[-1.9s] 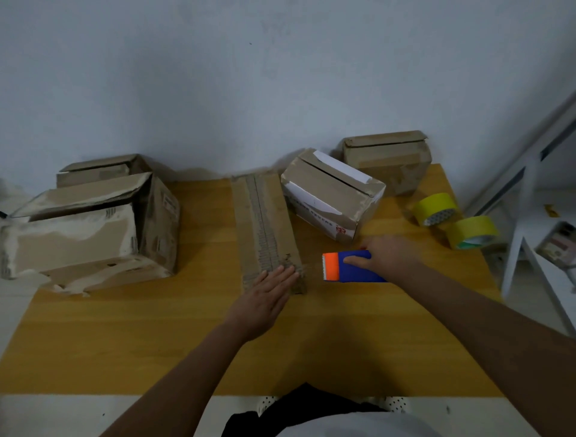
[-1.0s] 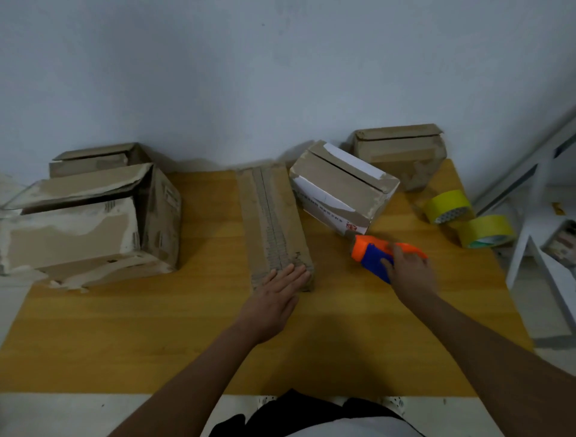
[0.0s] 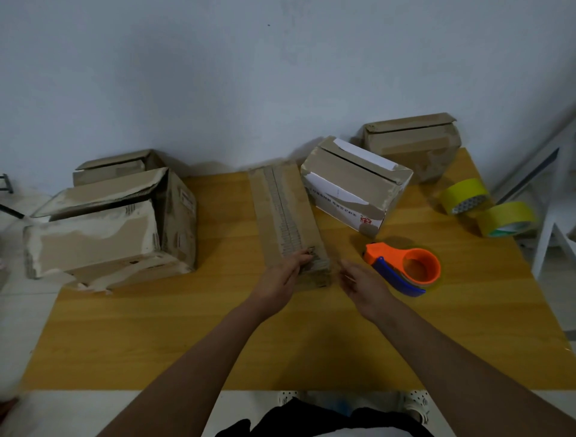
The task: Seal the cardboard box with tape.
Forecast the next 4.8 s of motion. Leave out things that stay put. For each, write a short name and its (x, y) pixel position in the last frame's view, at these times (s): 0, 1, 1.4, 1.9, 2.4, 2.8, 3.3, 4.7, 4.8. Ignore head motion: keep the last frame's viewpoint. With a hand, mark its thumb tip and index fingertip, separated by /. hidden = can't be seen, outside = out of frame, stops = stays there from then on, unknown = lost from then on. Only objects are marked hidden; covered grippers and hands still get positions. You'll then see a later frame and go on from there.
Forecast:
left hand: (297, 266)/(311, 258) (289, 276)/(312, 261) (290, 275)/(311, 261) (300, 277)/(306, 259) (330, 272)/(322, 235) (331, 271)/(325, 234) (328, 273)/(322, 235) (262, 283)/(266, 284) (253, 278)/(265, 280)
right hand: (341, 263)/(338, 265) (347, 257)/(342, 264) (347, 258)/(349, 268) (347, 257)/(346, 265) (349, 256)/(350, 267) (335, 251)/(341, 261) (337, 267)/(336, 250) (282, 274)/(293, 271) (283, 275)/(294, 271)

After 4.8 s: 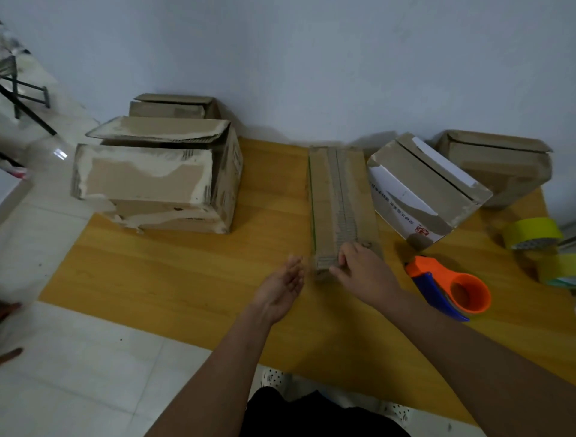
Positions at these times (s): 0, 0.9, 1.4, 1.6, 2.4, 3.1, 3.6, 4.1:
long narrow cardboard box: (343, 210) (343, 210) (343, 210) (343, 210) (321, 221) (312, 239) (320, 246) (323, 248)
left hand: (294, 258)/(304, 263) (310, 259)/(312, 258) (309, 257)/(312, 259) (305, 235)/(302, 238) (342, 235)/(313, 206) (279, 261)/(279, 224) (335, 257)/(329, 216) (289, 257)/(267, 243)
right hand: (329, 264)/(342, 263) (323, 271)/(344, 263) (321, 269)/(342, 258) (325, 268)/(342, 259) (346, 269)/(339, 268) (385, 236)/(391, 228) (400, 288)/(402, 276) (394, 252)/(401, 240)

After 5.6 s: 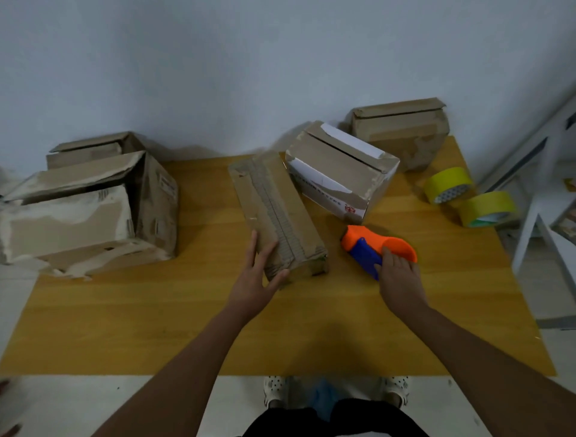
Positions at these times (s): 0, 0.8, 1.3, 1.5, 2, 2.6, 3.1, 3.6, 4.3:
orange and blue tape dispenser: (378, 251) (344, 265) (346, 270) (344, 277) (368, 270) (374, 254) (386, 246) (395, 236) (374, 230)
left hand: (287, 272)/(279, 239) (289, 232)/(306, 253) (300, 249)/(307, 251) (296, 252)/(302, 259) (242, 246)/(244, 255) (241, 265)/(248, 278) (248, 263)/(256, 274) (252, 266)/(259, 278) (268, 266)/(255, 278)
right hand: (380, 264)/(387, 250) (354, 253)/(349, 246) (352, 253)/(345, 248) (348, 262)/(341, 254) (363, 257)/(355, 250) (363, 243)/(364, 235) (379, 235)/(373, 225) (383, 225)/(381, 222) (361, 222)/(363, 210)

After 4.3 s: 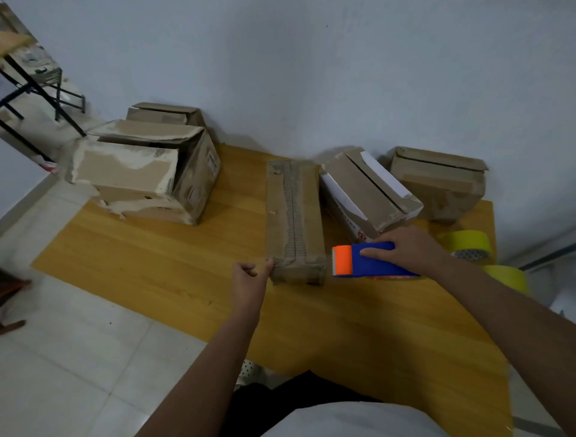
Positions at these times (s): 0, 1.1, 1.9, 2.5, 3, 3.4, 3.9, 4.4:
orange and blue tape dispenser: (373, 260) (324, 267) (320, 265) (332, 269) (340, 272) (327, 262) (366, 271) (360, 287)
left hand: (269, 258)/(254, 266) (245, 227)/(230, 232) (256, 249)/(274, 236) (288, 235)/(299, 215) (289, 236)/(300, 216) (290, 236)/(302, 216) (286, 233)/(300, 216) (287, 221)/(301, 218)
right hand: (362, 248)/(370, 239) (320, 254)/(334, 258) (314, 248)/(328, 258) (329, 255)/(337, 256) (334, 258)/(351, 260) (319, 246)/(340, 256) (366, 270)/(379, 265) (311, 260)/(316, 248)

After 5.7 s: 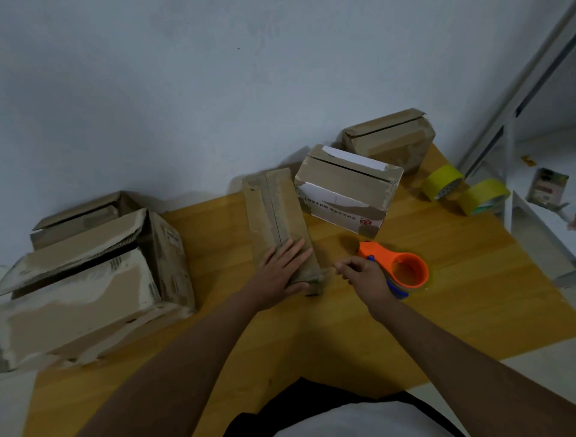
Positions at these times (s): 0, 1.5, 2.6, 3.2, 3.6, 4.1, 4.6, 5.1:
left hand: (309, 283)/(310, 248) (317, 285)/(306, 251) (233, 262)/(240, 265) (246, 291)/(248, 298) (242, 288)/(248, 293) (251, 280)/(256, 284) (251, 285)/(254, 273) (262, 294)/(256, 274)
right hand: (337, 263)/(336, 270) (317, 271)/(321, 265) (290, 288)/(291, 281) (268, 287)/(279, 269) (268, 286)/(279, 267) (271, 288)/(279, 270) stops

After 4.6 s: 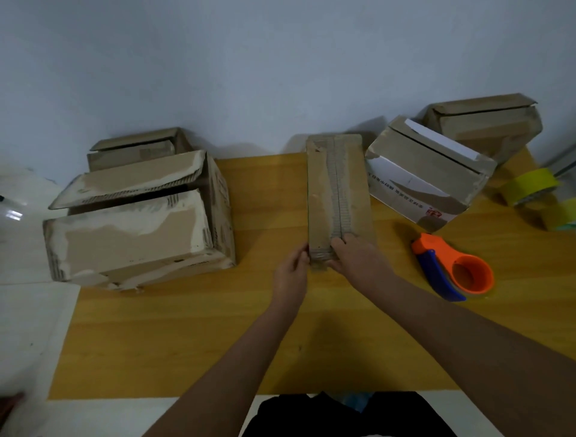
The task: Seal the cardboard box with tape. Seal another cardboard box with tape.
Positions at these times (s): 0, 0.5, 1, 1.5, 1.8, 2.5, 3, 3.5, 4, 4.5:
long narrow cardboard box: (340, 199) (340, 199) (340, 205) (309, 244) (318, 284) (275, 305) (155, 303) (131, 308) stops
orange and blue tape dispenser: (452, 267) (452, 267) (452, 267) (452, 267) (452, 267) (452, 267) (452, 267) (451, 272) (511, 269) (511, 269)
brown and white cardboard box with red logo: (428, 173) (428, 173) (428, 173) (428, 173) (428, 173) (428, 173) (428, 173) (428, 173) (435, 172) (338, 212)
left hand: (301, 252)/(304, 241) (310, 264)/(307, 242) (314, 259)/(301, 226) (307, 297)/(311, 243) (254, 294)/(249, 265) (307, 329)/(295, 286) (232, 336)/(234, 290) (333, 284)/(343, 267) (380, 240)/(384, 231) (364, 237)/(358, 184)
right hand: (323, 259)/(334, 246) (322, 261)/(332, 246) (359, 233)/(373, 214) (379, 250)/(388, 236) (372, 262)/(389, 237) (330, 298)/(343, 270) (293, 297)/(299, 284) (431, 264)/(430, 256) (469, 186)/(495, 164) (391, 234)/(398, 175)

